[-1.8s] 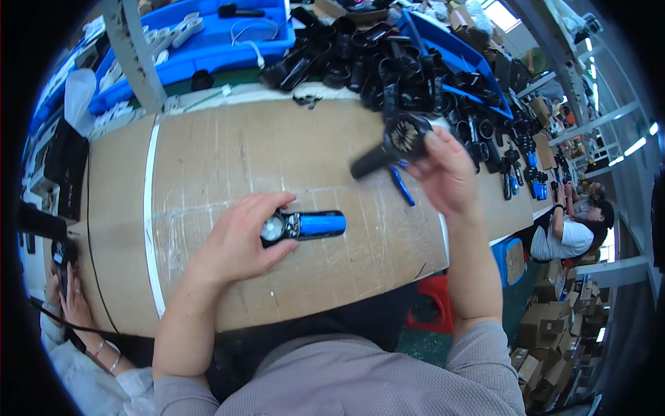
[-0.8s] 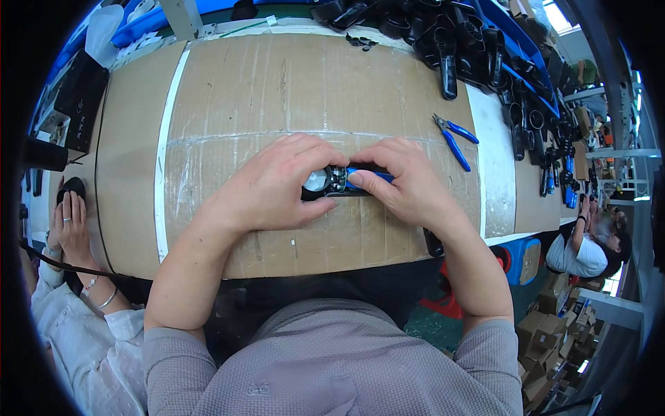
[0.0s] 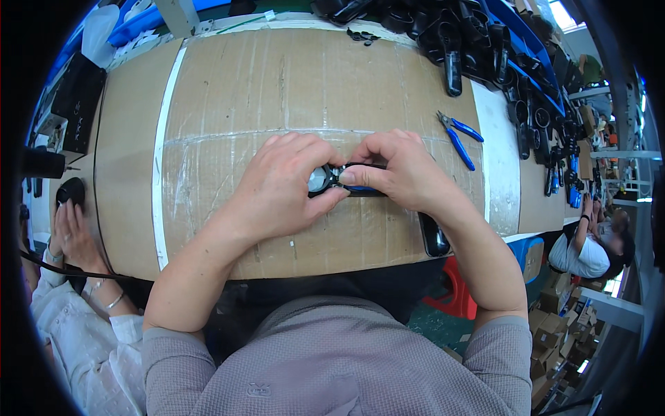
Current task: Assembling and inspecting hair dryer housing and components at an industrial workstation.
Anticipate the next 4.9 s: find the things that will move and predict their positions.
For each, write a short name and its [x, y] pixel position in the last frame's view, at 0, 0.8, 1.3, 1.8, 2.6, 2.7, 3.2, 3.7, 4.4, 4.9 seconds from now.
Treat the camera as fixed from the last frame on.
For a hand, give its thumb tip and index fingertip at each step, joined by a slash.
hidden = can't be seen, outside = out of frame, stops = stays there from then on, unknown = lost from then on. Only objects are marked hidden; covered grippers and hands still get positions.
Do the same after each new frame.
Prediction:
black housing cover with round grille: [433, 231] [433, 231] [433, 231] [433, 231] [463, 176] [462, 175] [466, 168] [446, 170] [449, 163] [453, 155]
left hand: [334, 189]/[333, 168] [331, 189]/[335, 168] [332, 199]/[333, 177] [332, 196]/[336, 174] [333, 191]/[335, 170] [333, 191]/[335, 170] [334, 193]/[341, 162] [345, 193]/[346, 150] [387, 274]/[385, 270] [385, 257]/[380, 259]
right hand: [349, 179]/[356, 166] [439, 194]/[454, 167] [374, 190]/[379, 179] [358, 192]/[378, 177] [457, 196]/[473, 177] [456, 196]/[471, 178] [466, 192]/[475, 174] [458, 188]/[462, 171] [461, 174]/[463, 160] [463, 163]/[466, 148]

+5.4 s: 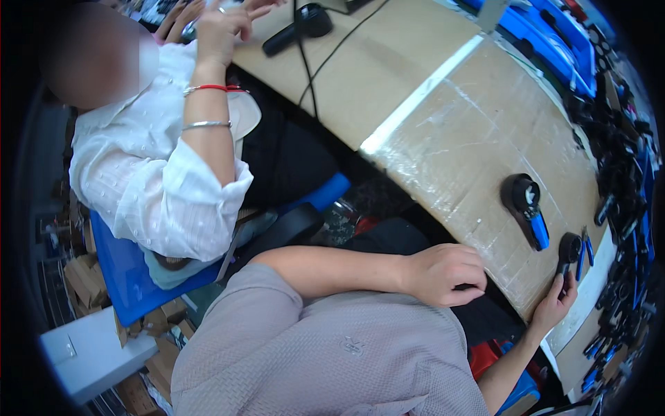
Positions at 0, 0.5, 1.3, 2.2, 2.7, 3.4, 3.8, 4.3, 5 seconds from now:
black housing half with blue battery and fan: [528, 210] [528, 210] [515, 216] [513, 221] [514, 220] [519, 211] [512, 219] [506, 225] [508, 229]
black housing cover with round grille: [567, 260] [557, 262] [525, 205] [524, 212] [525, 211] [519, 218] [513, 227] [508, 234] [510, 239]
left hand: [474, 290]/[474, 289] [493, 209]/[514, 190] [488, 211]/[516, 161] [486, 213]/[516, 176] [496, 213]/[514, 179] [504, 217]/[494, 188] [484, 231]/[503, 186] [466, 239]/[501, 196] [468, 240]/[505, 203]
right hand: [558, 277]/[567, 270] [549, 281]/[563, 272] [522, 233]/[535, 208] [519, 238]/[529, 213] [517, 240]/[528, 213] [519, 237]/[523, 218] [510, 245]/[519, 226] [506, 254]/[518, 232] [507, 256]/[518, 237]

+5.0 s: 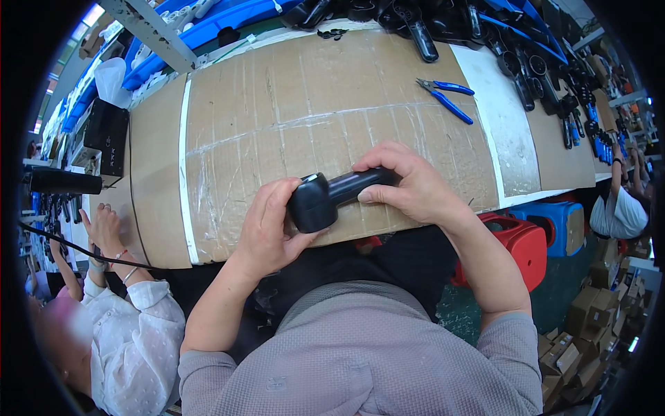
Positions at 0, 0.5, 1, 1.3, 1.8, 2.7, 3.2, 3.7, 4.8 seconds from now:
black housing half with blue battery and fan: [335, 187] [333, 184] [355, 194] [360, 184] [342, 164] [351, 173] [355, 173] stops
black housing cover with round grille: [338, 199] [336, 195] [352, 211] [356, 204] [343, 177] [351, 183] [351, 183] [356, 180] [358, 182]
left hand: [320, 224]/[303, 178] [320, 226]/[300, 176] [335, 219]/[316, 198] [339, 222]/[317, 184] [331, 162]/[333, 153] [347, 188]/[349, 161] stops
right hand: [366, 198]/[358, 175] [364, 187]/[357, 168] [436, 115]/[415, 139] [455, 111]/[431, 139] [383, 164]/[378, 154] [368, 192]/[364, 166] [367, 187]/[362, 166] [373, 185]/[368, 161] [373, 190]/[362, 163]

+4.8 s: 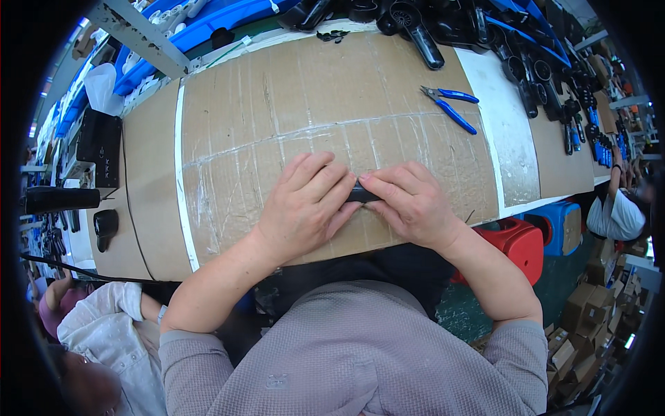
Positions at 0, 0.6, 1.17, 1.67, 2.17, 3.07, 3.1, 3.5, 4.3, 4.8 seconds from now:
black housing half with blue battery and fan: [359, 189] [354, 192] [344, 189] [354, 191] [356, 172] [402, 151] [402, 150] [403, 145] [334, 139] [305, 102]
black housing cover with round grille: [359, 198] [355, 199] [345, 200] [355, 199] [356, 181] hidden hidden hidden [335, 154] [313, 130]
left hand: [353, 201]/[354, 176] [351, 205]/[350, 176] [348, 201]/[326, 166] [350, 202]/[335, 168] [357, 184]/[335, 152] [389, 164]/[360, 148] [388, 164]/[361, 147] [391, 162]/[363, 144] [362, 160]/[327, 112] [341, 141]/[291, 75]
right hand: [374, 203]/[364, 178] [372, 201]/[360, 180] [369, 204]/[366, 186] [327, 186]/[357, 184] [385, 176]/[377, 165] [430, 129]/[417, 131] [431, 128]/[417, 130] [429, 125]/[417, 126] [378, 134]/[370, 147] [355, 93]/[338, 115]

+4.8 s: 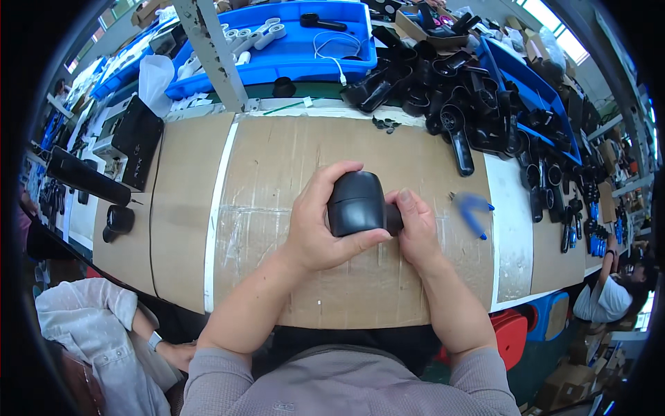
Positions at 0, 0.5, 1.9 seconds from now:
black housing half with blue battery and fan: [359, 189] [368, 209] [379, 220]
black housing cover with round grille: [359, 216] [369, 233] [373, 241]
left hand: [386, 237]/[358, 166] [391, 239]/[375, 183] [389, 250]/[402, 206]
right hand: [400, 190]/[379, 204] [398, 207]/[380, 185] [385, 238]/[375, 195]

